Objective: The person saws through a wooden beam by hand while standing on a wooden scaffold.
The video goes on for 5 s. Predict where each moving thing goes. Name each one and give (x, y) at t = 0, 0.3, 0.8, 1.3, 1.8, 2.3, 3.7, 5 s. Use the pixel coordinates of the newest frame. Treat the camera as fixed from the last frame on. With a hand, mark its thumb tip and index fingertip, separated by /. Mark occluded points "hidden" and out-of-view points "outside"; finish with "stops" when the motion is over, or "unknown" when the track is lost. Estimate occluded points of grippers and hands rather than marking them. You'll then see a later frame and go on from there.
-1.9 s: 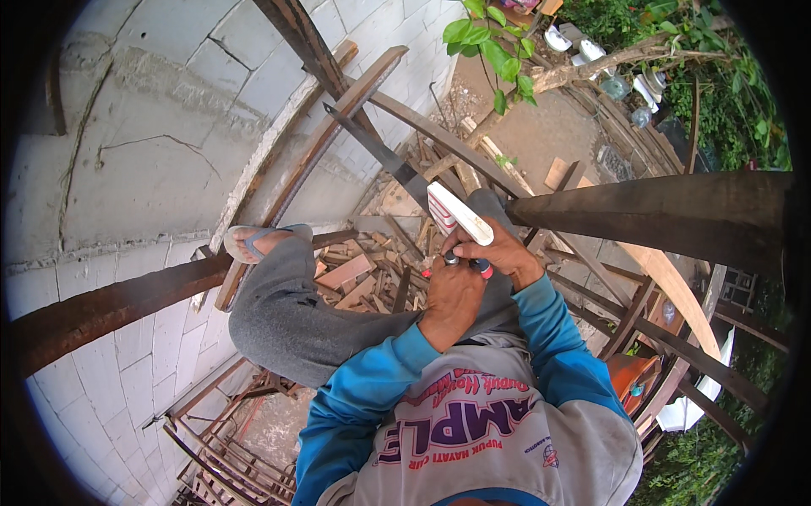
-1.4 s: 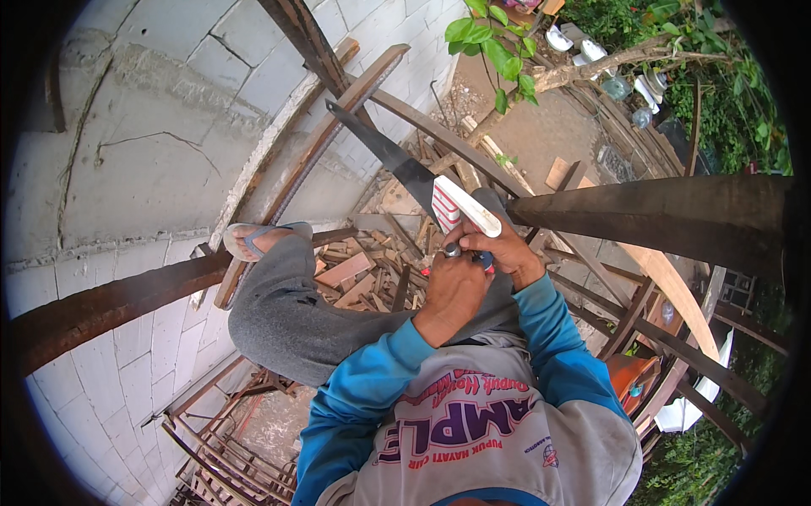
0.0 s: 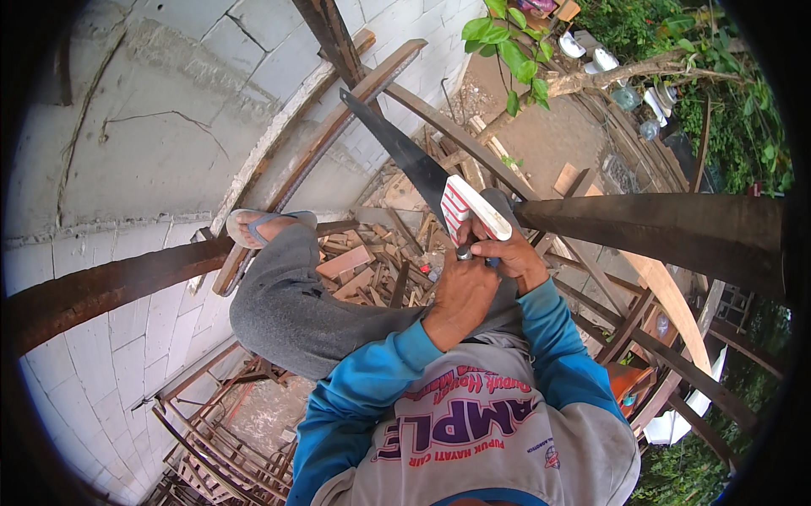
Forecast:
right hand: (472, 253)/(469, 228) (472, 254)/(475, 235) (468, 263)/(472, 245) (469, 253)/(467, 243) (466, 251)/(463, 239) (466, 252)/(462, 238) (463, 269)/(465, 249) (467, 246)/(478, 240)

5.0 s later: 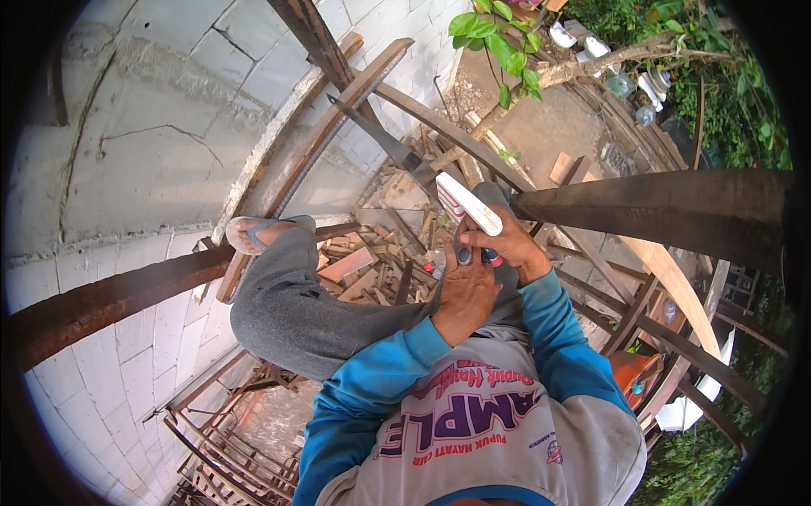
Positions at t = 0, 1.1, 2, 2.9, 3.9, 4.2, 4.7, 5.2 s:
left hand: (498, 287)/(482, 262) (499, 288)/(482, 262) (499, 289)/(484, 264) (499, 287)/(484, 262) (505, 269)/(485, 263) (511, 263)/(497, 233) (507, 259)/(501, 218) (509, 261)/(502, 221)
right hand: (463, 240)/(473, 234) (461, 244)/(458, 226) (460, 245)/(460, 232) (464, 240)/(463, 225) (476, 217)/(466, 201) (476, 220)/(468, 199) (471, 226)/(461, 207) (470, 227)/(462, 206)

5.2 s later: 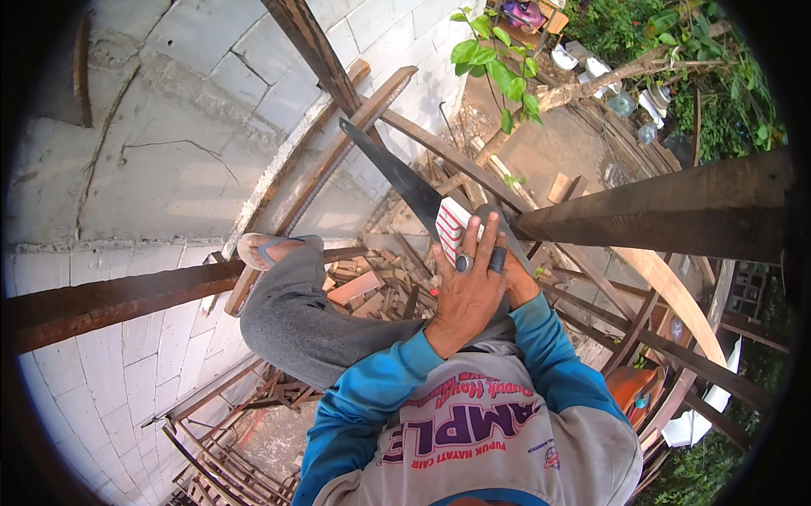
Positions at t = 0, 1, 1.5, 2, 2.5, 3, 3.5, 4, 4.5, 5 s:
hand saw with stars-and-stripes handle: (423, 197) (422, 200) (421, 199) (406, 176) (386, 158) (217, 67) hidden hidden hidden hidden
left hand: (505, 276)/(497, 238) (504, 278)/(499, 239) (508, 280)/(502, 244) (499, 231)/(456, 196) (410, 177)/(408, 181) (255, 142)/(275, 132) unknown
right hand: (468, 245)/(461, 226) (470, 254)/(465, 232) (461, 252)/(460, 234) (459, 236)/(464, 218) (461, 274)/(456, 228) (492, 350)/(505, 150) unknown

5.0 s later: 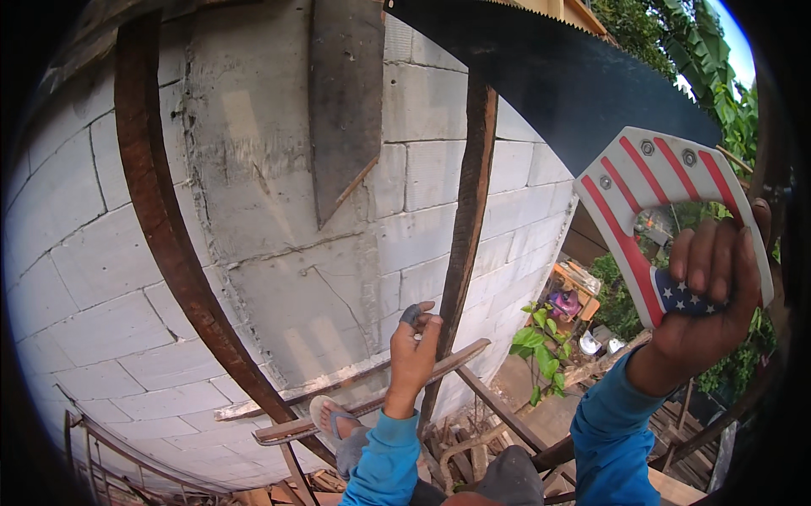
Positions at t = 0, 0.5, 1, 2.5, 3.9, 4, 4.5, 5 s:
hand saw with stars-and-stripes handle: (596, 101) (596, 103) (603, 110) (564, 40) (570, 68) (568, 72) (497, 23) (517, 31)
left hand: (437, 320)/(433, 307) (432, 317)/(427, 306) (443, 319)/(439, 307) (442, 326)/(434, 315) (441, 333)/(431, 324) (443, 332)/(434, 323) (437, 335)/(428, 326) (432, 330)/(424, 321)
right hand: (747, 246)/(743, 190) (763, 266)/(751, 225) (756, 282)/(754, 223) (730, 116)/(711, 70) (714, 162)/(714, 128) (726, 182)/(725, 148) (625, 78)/(632, 58) (672, 111)/(672, 85)

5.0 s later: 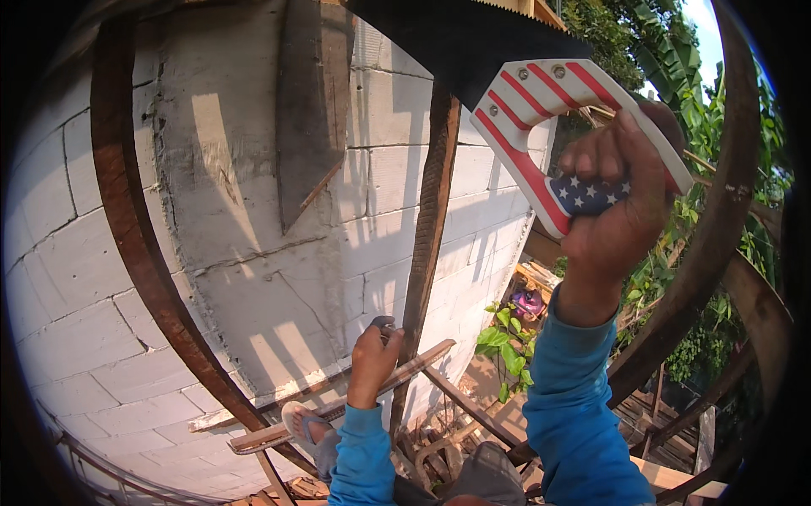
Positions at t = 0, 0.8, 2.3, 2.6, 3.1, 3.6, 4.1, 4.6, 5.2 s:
hand saw with stars-and-stripes handle: (488, 48) (520, 51) (447, 46) (440, 37) (497, 64) (511, 94) (440, 43) (467, 54) (439, 38)
left hand: (400, 331)/(391, 323) (403, 332)/(394, 324) (426, 88)/(477, 86) (424, 67)/(466, 82) (468, 104)/(518, 129) (489, 135)/(529, 163) (423, 66)/(473, 70) (447, 79)/(496, 102) (425, 50)/(470, 66)
right hand: (631, 123)/(633, 99) (695, 133)/(677, 95) (573, 115)/(573, 87) (548, 95)/(559, 65) (658, 159)/(642, 133) (646, 224)/(653, 172) (571, 101)/(573, 70) (634, 148)/(626, 101) (585, 101)/(584, 72)

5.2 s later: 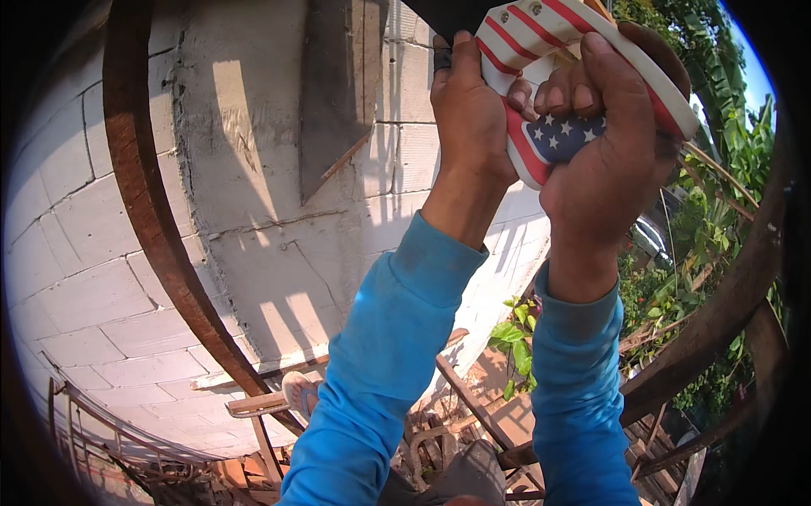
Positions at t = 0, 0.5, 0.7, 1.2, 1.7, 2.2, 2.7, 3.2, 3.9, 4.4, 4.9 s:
hand saw with stars-and-stripes handle: (471, 10) (537, 39) (478, 19) (546, 43) (520, 18) (499, 8) (577, 40) (493, 6) (491, 7) (483, 16) (468, 77)
left hand: (459, 26)/(509, 47) (512, 79)/(555, 104) (467, 39)/(510, 56) (513, 84)/(555, 117) (485, 47)/(537, 72) (476, 54)/(529, 78) (531, 85)/(578, 115) (467, 53)/(515, 77) (464, 50)/(509, 67) (468, 51)/(511, 67) (378, 264)/(404, 241)
right hand: (639, 98)/(639, 63) (712, 185)/(700, 132) (618, 71)/(613, 50) (695, 165)/(692, 106) (677, 113)/(660, 65) (640, 94)/(655, 58) (736, 201)/(738, 136) (660, 148)/(672, 96) (633, 95)/(647, 55) (605, 85)/(619, 57) (589, 116)/(598, 87)

